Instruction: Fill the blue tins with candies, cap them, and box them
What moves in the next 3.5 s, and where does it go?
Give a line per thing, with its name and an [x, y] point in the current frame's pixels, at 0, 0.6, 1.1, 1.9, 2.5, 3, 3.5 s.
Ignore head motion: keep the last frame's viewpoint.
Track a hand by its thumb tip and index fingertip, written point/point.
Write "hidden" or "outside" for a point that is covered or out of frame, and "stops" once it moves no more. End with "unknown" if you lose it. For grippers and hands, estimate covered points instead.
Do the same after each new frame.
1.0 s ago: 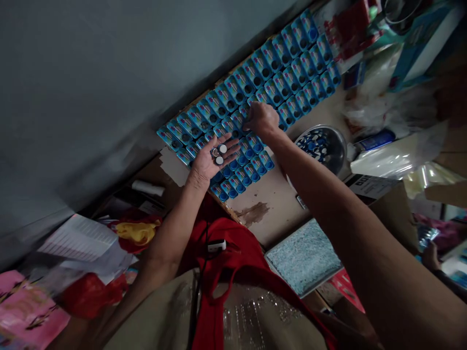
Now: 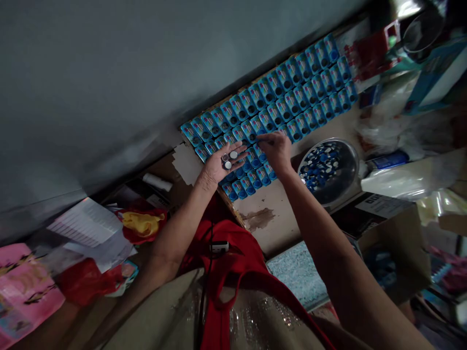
handful of blue tin caps: [228, 159] [226, 159] [229, 169] [218, 157] [216, 160] [207, 154] hidden
left hand: [228, 142]/[240, 141] [223, 140]/[235, 139] [232, 149]/[242, 150] [215, 138]/[227, 133] [213, 143]/[225, 139] [204, 135]/[220, 134] [193, 148]/[218, 145]
right hand: [259, 143]/[252, 140] [252, 135]/[253, 130] [240, 165]/[233, 166] [243, 136]/[248, 136] [237, 159]/[231, 158] [239, 144]/[239, 135] [208, 166]/[209, 164]

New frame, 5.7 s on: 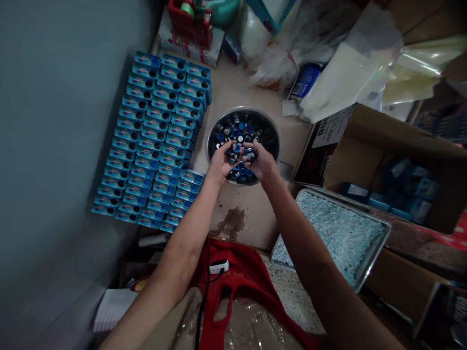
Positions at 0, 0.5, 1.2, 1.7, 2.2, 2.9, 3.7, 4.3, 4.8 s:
handful of blue tin caps: [238, 154] [230, 161] [187, 210] [134, 250] [135, 252] [139, 245] [144, 239] [130, 238] [126, 238]
small blue tin cap: hidden hidden [216, 184] [149, 211] hidden hidden hidden hidden hidden
left hand: [231, 141]/[235, 141] [227, 141]/[237, 138] [180, 197]/[182, 200] [123, 242]/[124, 240] [126, 245]/[125, 241] [130, 238]/[131, 233] [138, 232]/[136, 230] [120, 231]/[122, 224] [117, 232]/[116, 230]
right hand: [248, 135]/[241, 147] [229, 161]/[221, 160] [213, 186]/[214, 180] [149, 210]/[149, 210] [144, 220]/[143, 217] [148, 216]/[149, 217] [140, 235]/[134, 237] [125, 207]/[126, 208] [118, 223]/[115, 223]

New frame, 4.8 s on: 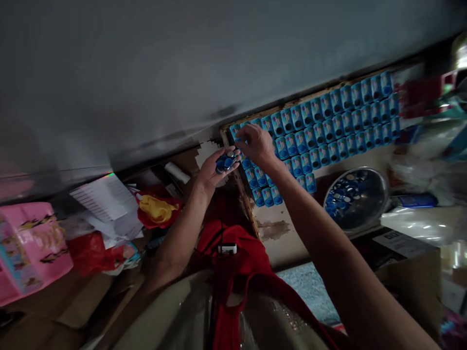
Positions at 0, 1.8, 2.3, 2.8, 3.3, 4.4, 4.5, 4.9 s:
handful of blue tin caps: [227, 161] hidden [240, 154] [243, 152] [245, 144] [256, 150] stops
small blue tin cap: hidden [255, 148] [258, 135] hidden hidden hidden hidden hidden
small blue tin cap: hidden hidden hidden [256, 155] [267, 134] hidden hidden hidden
small blue tin cap: hidden hidden hidden hidden hidden [284, 131] [282, 130] [275, 128]
right hand: [237, 146]/[233, 143] [260, 148]/[251, 146] [260, 136]/[261, 129] [256, 153]/[257, 152] [269, 133]/[269, 127] [285, 134]/[276, 131] unknown

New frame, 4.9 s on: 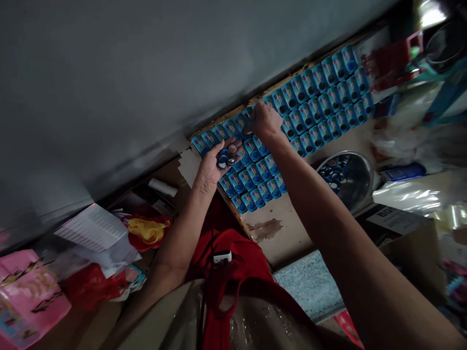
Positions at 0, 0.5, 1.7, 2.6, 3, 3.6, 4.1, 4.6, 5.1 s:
handful of blue tin caps: [227, 157] [235, 164] [237, 161] [243, 141] [240, 144] [254, 141] [277, 145] [274, 159] [272, 169]
left hand: [225, 140]/[235, 137] [236, 147]/[242, 145] [243, 144]/[251, 138] [240, 123]/[251, 118] [242, 129]/[248, 124] [250, 123]/[260, 120] [274, 129]/[284, 127] [275, 143]/[283, 140] [276, 155]/[278, 151]
right hand: [250, 129]/[251, 120] [242, 161]/[232, 159] [244, 171]/[238, 168] [263, 116]/[260, 111] [256, 133]/[249, 130] [289, 133]/[287, 130] [292, 157]/[289, 157] [291, 155]/[291, 151] [278, 158]/[273, 158]

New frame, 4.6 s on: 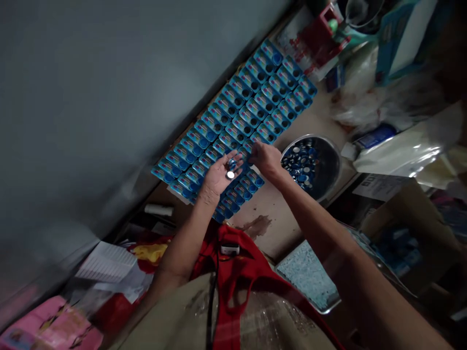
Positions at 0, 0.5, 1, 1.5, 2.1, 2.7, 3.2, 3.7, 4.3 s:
handful of blue tin caps: [231, 168] [234, 177] [221, 164] [216, 165] [201, 159] [204, 149] [215, 142] [209, 139] [199, 139]
left hand: [227, 154]/[235, 149] [234, 163]/[234, 160] [218, 147]/[220, 146] [216, 145]/[217, 147] [194, 143]/[202, 141] [192, 134]/[201, 133] [204, 128]/[214, 124] [202, 125]/[209, 123] [193, 123]/[199, 123]
right hand: [251, 157]/[250, 154] [236, 166]/[232, 167] [237, 142]/[236, 140] [221, 151]/[216, 151] [222, 126]/[217, 126] [216, 131]/[214, 130] [218, 153]/[215, 152] [227, 115]/[221, 115] [227, 117]/[221, 118]

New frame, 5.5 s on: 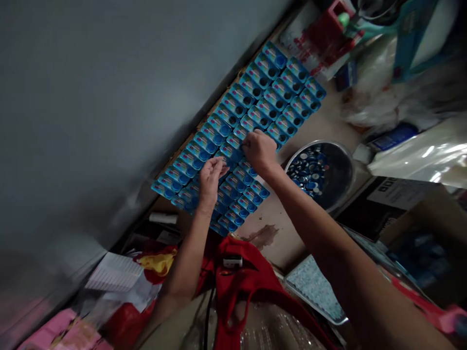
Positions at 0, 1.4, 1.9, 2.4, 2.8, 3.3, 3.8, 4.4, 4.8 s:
handful of blue tin caps: hidden [302, 176] [309, 178] [300, 181] [243, 179] [218, 174] [233, 172] [250, 181] [250, 171]
small blue tin cap: hidden hidden hidden [319, 184] [258, 147] [258, 149] [260, 158] hidden hidden
left hand: [222, 157]/[221, 159] [308, 157]/[314, 161] [309, 163]/[316, 165] [301, 164]/[308, 166] [238, 163]/[244, 165] [212, 159]/[217, 160] [227, 159]/[234, 158] [248, 166]/[255, 165] [245, 157]/[255, 154]
right hand: [247, 145]/[242, 145] [304, 174]/[299, 171] [342, 186]/[336, 179] [323, 182]/[319, 182] [262, 147]/[259, 144] [261, 149]/[256, 147] [261, 161]/[263, 153] [261, 164]/[259, 169] [274, 156]/[270, 153]

